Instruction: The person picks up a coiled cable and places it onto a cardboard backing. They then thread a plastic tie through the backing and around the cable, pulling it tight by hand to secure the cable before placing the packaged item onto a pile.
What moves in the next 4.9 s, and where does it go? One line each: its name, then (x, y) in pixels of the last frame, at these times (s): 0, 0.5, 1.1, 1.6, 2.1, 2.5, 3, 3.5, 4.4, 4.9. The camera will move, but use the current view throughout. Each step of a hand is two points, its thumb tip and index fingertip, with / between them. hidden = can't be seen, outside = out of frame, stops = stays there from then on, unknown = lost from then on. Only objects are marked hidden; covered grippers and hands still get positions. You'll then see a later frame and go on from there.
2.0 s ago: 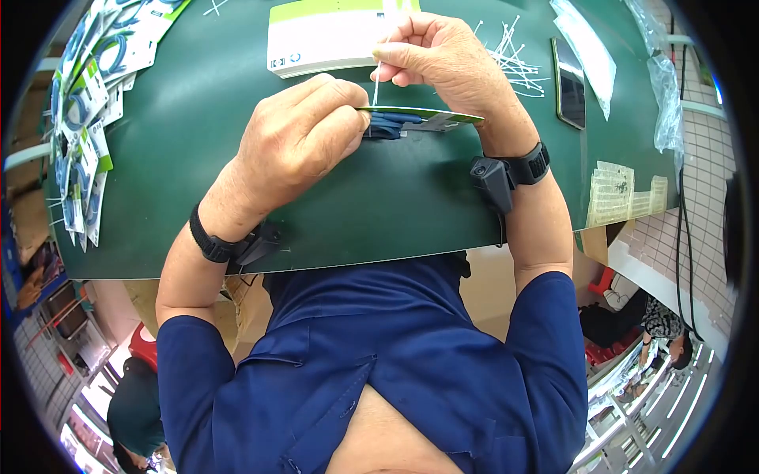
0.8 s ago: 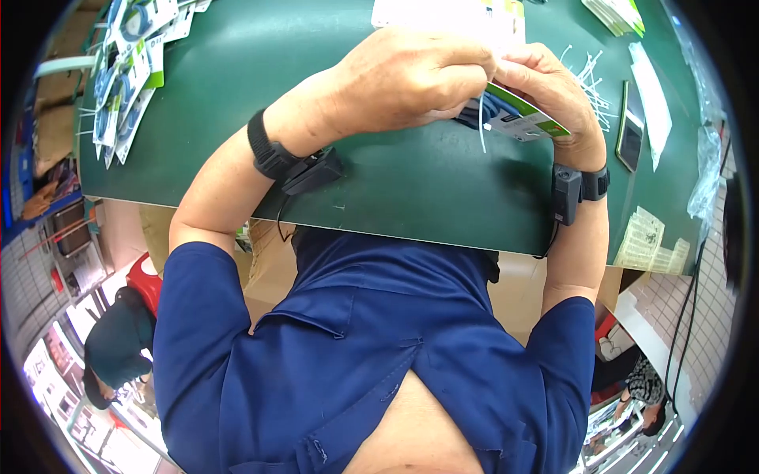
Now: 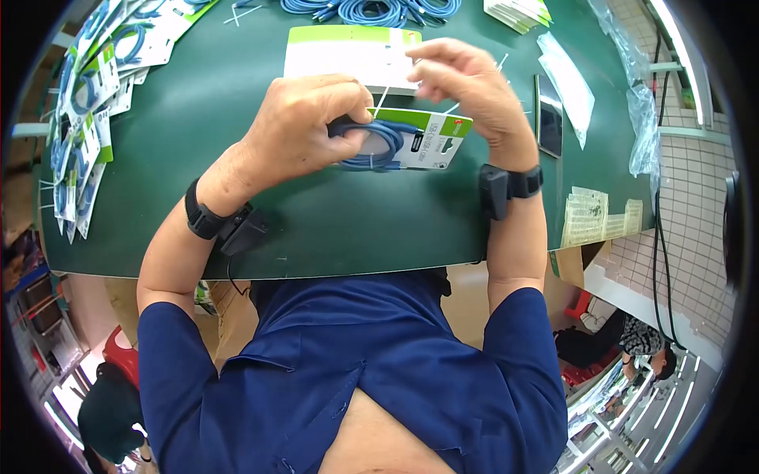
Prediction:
green and white backing card with attached blue cable: (394, 140) (370, 119) (374, 131) (374, 134) (381, 144) (382, 145) (375, 136) (374, 134) (365, 129) (365, 138)
white plastic zip tie: (381, 102) (361, 78) (373, 79) (372, 76) (376, 84) (378, 86) (368, 98) (368, 114) (375, 107) (349, 106)
left hand: (356, 124)/(356, 115) (347, 99)/(344, 83) (353, 111)/(355, 96) (350, 114)/(351, 102) (362, 127)/(364, 112) (363, 130)/(367, 117) (360, 115)/(364, 101) (353, 115)/(367, 101) (343, 110)/(359, 94) (349, 115)/(360, 101)
right hand: (416, 73)/(406, 57) (377, 104)/(374, 66) (372, 91)/(381, 81) (370, 72)/(381, 67) (370, 71)/(378, 67) (373, 67)/(383, 68) (378, 95)/(366, 82) (389, 141)/(369, 126) (380, 128)/(368, 127) (368, 123)/(351, 108)

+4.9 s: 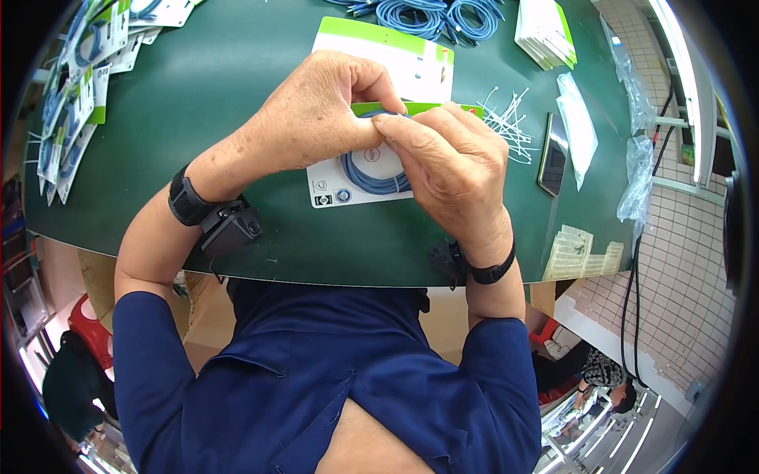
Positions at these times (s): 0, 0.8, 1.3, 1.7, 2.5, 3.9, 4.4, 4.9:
green and white backing card with attached blue cable: (389, 154) (418, 141) (418, 162) (400, 203) (438, 185) (425, 70) (428, 89) (435, 86)
white plastic zip tie: (382, 118) (394, 112) (397, 136) (399, 181) (414, 160) (382, 65) (400, 98) (393, 76)
left hand: (378, 126)/(391, 114) (379, 113)/(399, 95) (382, 136)/(418, 117) (371, 174)/(416, 172) (408, 189)/(428, 174) (408, 103)/(406, 84) (416, 160)/(410, 101) (416, 129)/(407, 98)
right hand: (395, 139)/(387, 123) (408, 166)/(408, 106) (419, 119)/(423, 111) (483, 95)/(481, 93) (415, 140)/(414, 145) (464, 85)/(506, 57) (441, 98)/(455, 76) (468, 96)/(493, 79)

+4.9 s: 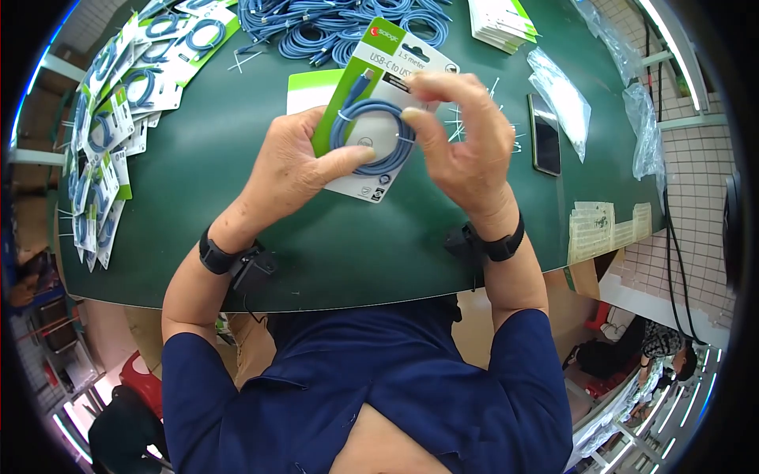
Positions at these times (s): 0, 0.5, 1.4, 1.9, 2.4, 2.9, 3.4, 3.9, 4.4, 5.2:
green and white backing card with attached blue cable: (381, 113) (363, 181) (352, 124) (350, 134) (330, 106) (306, 71) (308, 64) (307, 84) (349, 104) (331, 90)
white plastic zip tie: (343, 116) (366, 174) (384, 126) (379, 120) (373, 112) (339, 66) (352, 74) (333, 38) (346, 40) hidden
white plastic zip tie: hidden hidden hidden hidden hidden (471, 125) (474, 106) (512, 94) (468, 122) (457, 81)
left hand: (372, 155)/(364, 130) (351, 187)/(354, 151) (344, 117)/(344, 101) (352, 130)/(347, 107) (314, 101)/(313, 78) (265, 68)/(267, 48) (284, 81)/(282, 56) (312, 108)/(298, 77) (345, 127)/(354, 101) (334, 123)/(347, 94)
right hand: (404, 112)/(414, 89) (370, 186)/(361, 147) (384, 132)/(390, 100) (372, 143)/(355, 121) (482, 82)/(489, 75) (467, 124)/(469, 119) (476, 89)/(482, 89) (519, 64)/(521, 70) (468, 77)/(455, 76) (433, 93)/(424, 84)

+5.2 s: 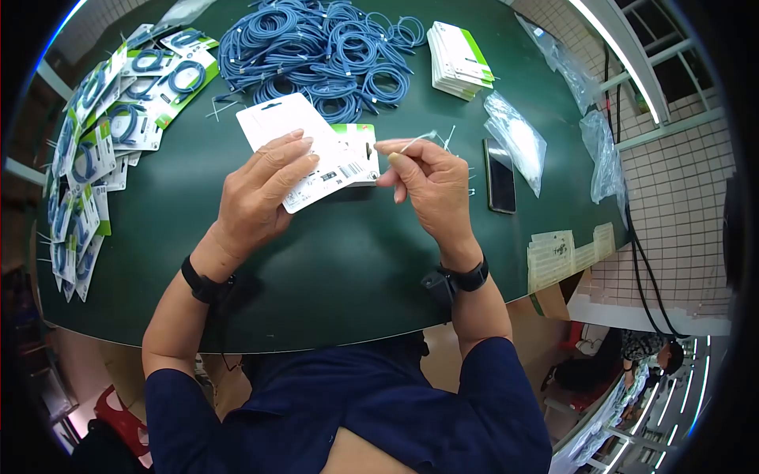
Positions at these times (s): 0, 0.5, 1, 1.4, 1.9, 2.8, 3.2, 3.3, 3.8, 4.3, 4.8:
green and white backing card with attached blue cable: (302, 152) (302, 153) (307, 161) (306, 172) (304, 174) (312, 188) (333, 262) (362, 285) (320, 215) (321, 213) (317, 199)
white plastic zip tie: hidden hidden hidden hidden hidden hidden (302, 208) (301, 215) (319, 210) (335, 205) (350, 200)
white plastic zip tie: (414, 141) (390, 121) (404, 148) (390, 222) (392, 211) (366, 205) (404, 239) (398, 221) (308, 134) (330, 193) (316, 210)
left hand: (304, 181)/(316, 156) (305, 183)/(318, 160) (312, 189)/(311, 172) (322, 204)/(305, 191) (322, 204)/(305, 194) (326, 218)/(315, 207) (354, 272)/(352, 269) (353, 275)/(352, 274) (298, 166)/(310, 159) (312, 185)/(315, 165) (306, 176)/(307, 149)
right hand: (391, 154)/(384, 144) (391, 152)/(390, 152) (390, 163)/(389, 159) (350, 204)/(356, 194) (348, 206)/(353, 194) (348, 215)/(347, 210) (376, 265)/(376, 262) (372, 264)/(371, 258) (347, 198)/(341, 195) (332, 200)/(334, 196) (322, 240)/(324, 240)

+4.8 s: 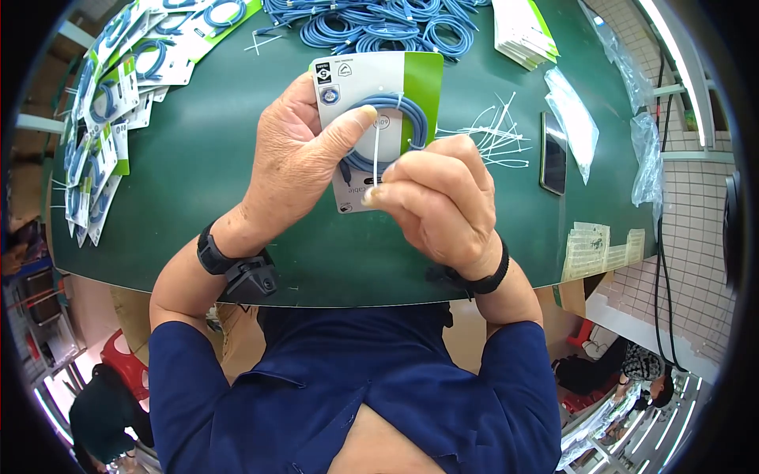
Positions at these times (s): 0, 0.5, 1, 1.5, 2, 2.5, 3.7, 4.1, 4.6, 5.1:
green and white backing card with attached blue cable: (377, 140) (374, 139) (377, 147) (385, 165) (384, 163) (384, 159) (385, 161) (384, 163) (388, 166) (400, 169)
white plastic zip tie: (416, 146) (413, 146) (415, 161) (417, 174) hidden hidden hidden hidden hidden (422, 187)
white plastic zip tie: (376, 152) (385, 145) (383, 151) (415, 140) (395, 147) (398, 153) (399, 154) (405, 149) (401, 152) (409, 156)
left hand: (368, 111)/(370, 81) (366, 110)/(371, 84) (370, 115)/(375, 93) (390, 138)/(391, 112) (388, 137)/(389, 110) (386, 136)/(388, 111) (387, 140)/(389, 111) (389, 147)/(388, 114) (391, 146)/(388, 116) (398, 156)/(399, 120)
right hand: (377, 188)/(384, 188) (373, 208)/(401, 208) (374, 188)/(396, 190) (413, 140)/(427, 126) (401, 143)/(399, 131) (403, 152)/(398, 143) (402, 146)/(407, 138) (408, 135)/(407, 129) (409, 143)/(404, 138) (451, 112)/(455, 93)

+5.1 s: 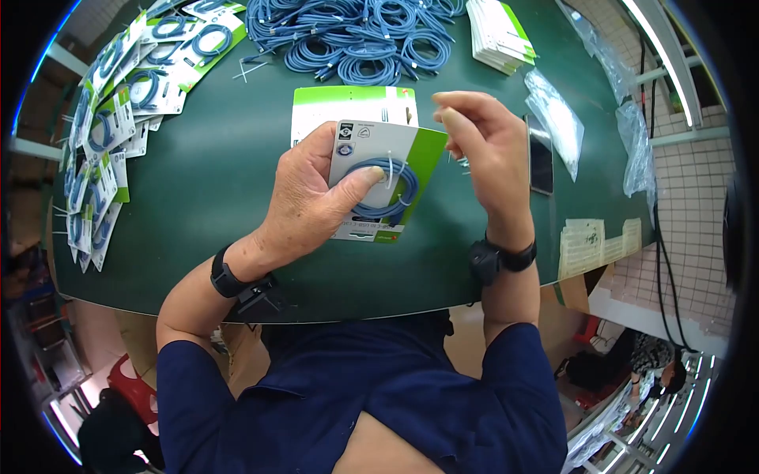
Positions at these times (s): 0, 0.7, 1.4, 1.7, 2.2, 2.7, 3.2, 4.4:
green and white backing card with attached blue cable: (382, 185) (393, 199) (351, 182) (348, 167) (367, 166) (373, 150) (115, 33) (161, 25)
white plastic zip tie: (404, 200) (411, 219) (377, 189) (385, 178) (397, 160) hidden hidden hidden
white plastic zip tie: (390, 172) (394, 181) (358, 142) (349, 124) (358, 118) hidden hidden hidden
left hand: (379, 173)/(378, 138) (385, 193)/(387, 155) (354, 140)/(349, 115) (338, 122)/(336, 106) (348, 125)/(351, 104) (356, 213)/(365, 190) (118, 60)/(123, 56) (304, 39)/(303, 17)
right hand: (427, 126)/(430, 107) (402, 140)/(407, 141) (411, 125)/(403, 113) (370, 152)/(357, 141) (396, 143)/(370, 135) (410, 143)/(393, 124) (400, 137)/(382, 123) (385, 150)/(372, 148)

